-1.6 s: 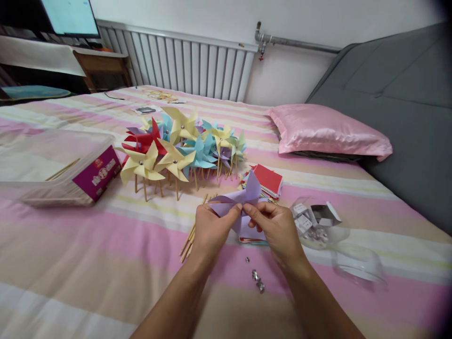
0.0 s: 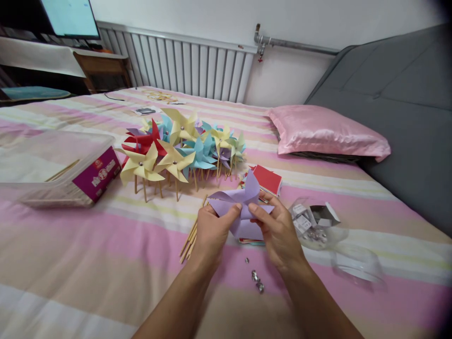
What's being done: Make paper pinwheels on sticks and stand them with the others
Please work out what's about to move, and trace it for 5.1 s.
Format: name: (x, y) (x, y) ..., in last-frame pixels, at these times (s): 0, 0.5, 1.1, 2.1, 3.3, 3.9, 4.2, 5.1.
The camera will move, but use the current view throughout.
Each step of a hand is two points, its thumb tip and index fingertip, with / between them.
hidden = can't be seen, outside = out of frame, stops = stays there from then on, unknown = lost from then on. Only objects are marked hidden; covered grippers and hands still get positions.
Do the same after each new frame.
purple paper pinwheel: (241, 202) (242, 202) (249, 216) (227, 201) (232, 199) (237, 199) (238, 199) (226, 196)
left hand: (242, 204)/(241, 202) (245, 204)/(242, 203) (240, 204)/(246, 215) (227, 202)/(224, 204) (235, 203)/(233, 210) (240, 206)/(240, 210) (241, 207)/(240, 212) (228, 201)/(227, 205)
right hand: (250, 204)/(255, 194) (246, 205)/(247, 207) (254, 213)/(254, 211) (262, 205)/(264, 200) (242, 207)/(240, 211) (242, 207)/(243, 211) (241, 208)/(240, 213) (255, 262)/(244, 258)

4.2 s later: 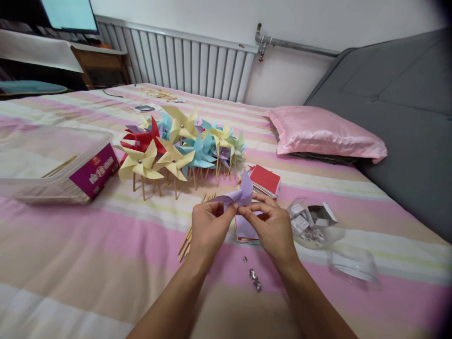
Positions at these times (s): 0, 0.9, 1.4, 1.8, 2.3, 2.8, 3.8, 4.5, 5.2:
purple paper pinwheel: (237, 198) (225, 195) (226, 194) (228, 196) (236, 198) (239, 198) (241, 200) (247, 200) (251, 206)
silver thumbtack: (245, 258) (247, 258) (246, 245) (245, 232) (244, 211) (247, 208) hidden hidden hidden
left hand: (240, 206)/(239, 211) (227, 200)/(226, 204) (226, 200)/(224, 205) (228, 200)/(226, 206) (238, 203)/(227, 218) (243, 205)/(227, 221) (249, 207)/(245, 219) (245, 209)/(253, 207) (246, 212)/(254, 203)
right hand: (240, 207)/(239, 212) (253, 261)/(242, 257) (253, 263)/(243, 263) (257, 246)/(243, 251) (251, 216)/(248, 217) (250, 211)/(253, 208) (250, 208)/(263, 210) (250, 209)/(264, 204) (249, 212)/(245, 204)

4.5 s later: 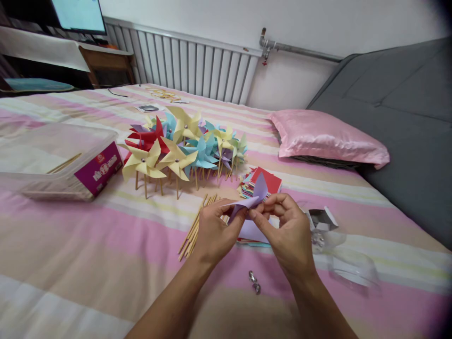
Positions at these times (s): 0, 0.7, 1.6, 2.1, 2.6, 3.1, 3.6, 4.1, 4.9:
purple paper pinwheel: (249, 202) (253, 207) (253, 206) (255, 207) (245, 209) (251, 211) (262, 207) (263, 206) (266, 207)
left hand: (247, 210)/(254, 208) (248, 213)/(256, 204) (247, 213)/(250, 215) (249, 216)/(258, 217) (245, 212)/(244, 216) (248, 216)/(249, 221) (219, 192)/(219, 199) (210, 216)/(198, 222) (204, 219)/(200, 223)
right hand: (252, 210)/(266, 205) (251, 212)/(248, 205) (250, 214)/(250, 208) (251, 212)/(252, 208) (257, 207)/(250, 201) (248, 213)/(247, 209) (263, 203)/(266, 201) (266, 204)/(269, 202) (265, 210)/(262, 202)

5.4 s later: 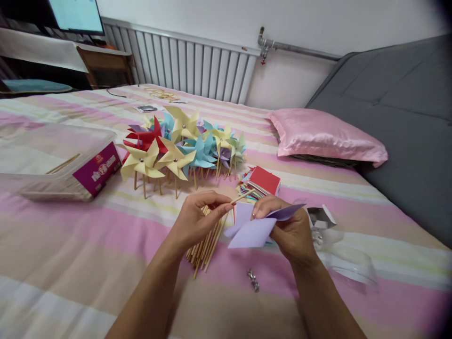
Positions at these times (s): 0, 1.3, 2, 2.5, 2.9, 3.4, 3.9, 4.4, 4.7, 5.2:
purple paper pinwheel: (260, 226) (261, 226) (260, 225) (258, 226) (258, 226) (258, 226) (258, 223) (253, 195) (243, 179) (249, 178)
silver thumbtack: hidden hidden hidden hidden hidden hidden hidden (252, 193) (243, 179) (249, 178)
wooden stick: (233, 202) (239, 211) (239, 211) (239, 213) (239, 213) (239, 214) (220, 217) (230, 211) (233, 204) (242, 200)
left hand: (234, 206)/(235, 209) (237, 213)/(242, 209) (237, 213)/(242, 211) (237, 216)/(242, 213) (236, 216)/(242, 214) (234, 216)/(245, 214) (234, 219)/(247, 215) (240, 210)/(243, 213) (241, 207)/(241, 202) (247, 206)/(240, 199)
right hand: (258, 223)/(258, 220) (262, 222)/(264, 220) (262, 223)/(266, 223) (259, 226)/(265, 225) (260, 227)/(265, 225) (262, 224)/(267, 225) (265, 218)/(274, 217) (280, 198)/(278, 180) (269, 192)/(262, 189) (250, 201)/(247, 205)

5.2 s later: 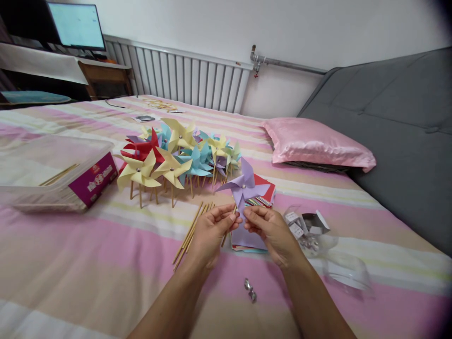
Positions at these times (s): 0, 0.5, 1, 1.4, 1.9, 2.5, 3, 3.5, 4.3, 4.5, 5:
purple paper pinwheel: (244, 186) (247, 188) (252, 193) (256, 199) (250, 202) (251, 203) (246, 200) (252, 206) (237, 181) (241, 182) (248, 187)
left hand: (242, 215)/(236, 208) (242, 214)/(239, 208) (238, 214)/(238, 209) (243, 217)/(244, 212) (236, 214)/(235, 207) (234, 214)/(235, 207) (223, 213)/(231, 206) (227, 213)/(237, 208) (239, 217)/(235, 212) (247, 222)/(241, 217) (254, 222)/(243, 223)
right hand: (245, 209)/(243, 213) (256, 208)/(256, 212) (262, 206)/(267, 193) (255, 205)/(256, 206) (264, 201)/(273, 200) (262, 209)/(259, 197) (258, 209)/(254, 199) (263, 205)/(258, 202) (240, 216)/(239, 194) (239, 218)/(237, 193) (228, 226)/(244, 187)

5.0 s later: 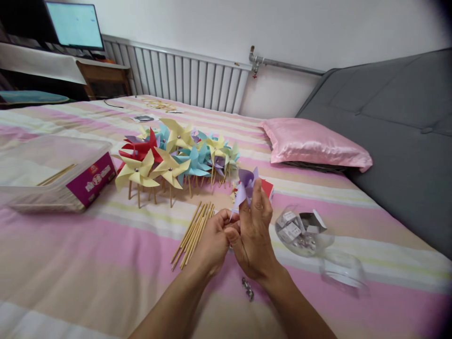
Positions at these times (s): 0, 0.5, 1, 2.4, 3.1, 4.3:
purple paper pinwheel: (245, 186) (228, 186) (248, 190) (257, 192) (277, 193) (274, 191)
silver thumbtack: (234, 185) (229, 186) (248, 190) (256, 193) (277, 193) (274, 191)
wooden stick: (232, 216) (231, 212) (247, 227) (250, 229) (266, 228) (264, 225)
left hand: (251, 222)/(240, 223) (238, 216)/(234, 215) (255, 231)/(251, 227) (242, 218)/(243, 222) (277, 248)/(271, 247) (270, 242)/(265, 242)
right hand: (225, 226)/(241, 187) (247, 225)/(250, 207) (250, 238)/(249, 227) (249, 250)/(241, 242) (261, 249)/(252, 243) (259, 251)/(251, 239)

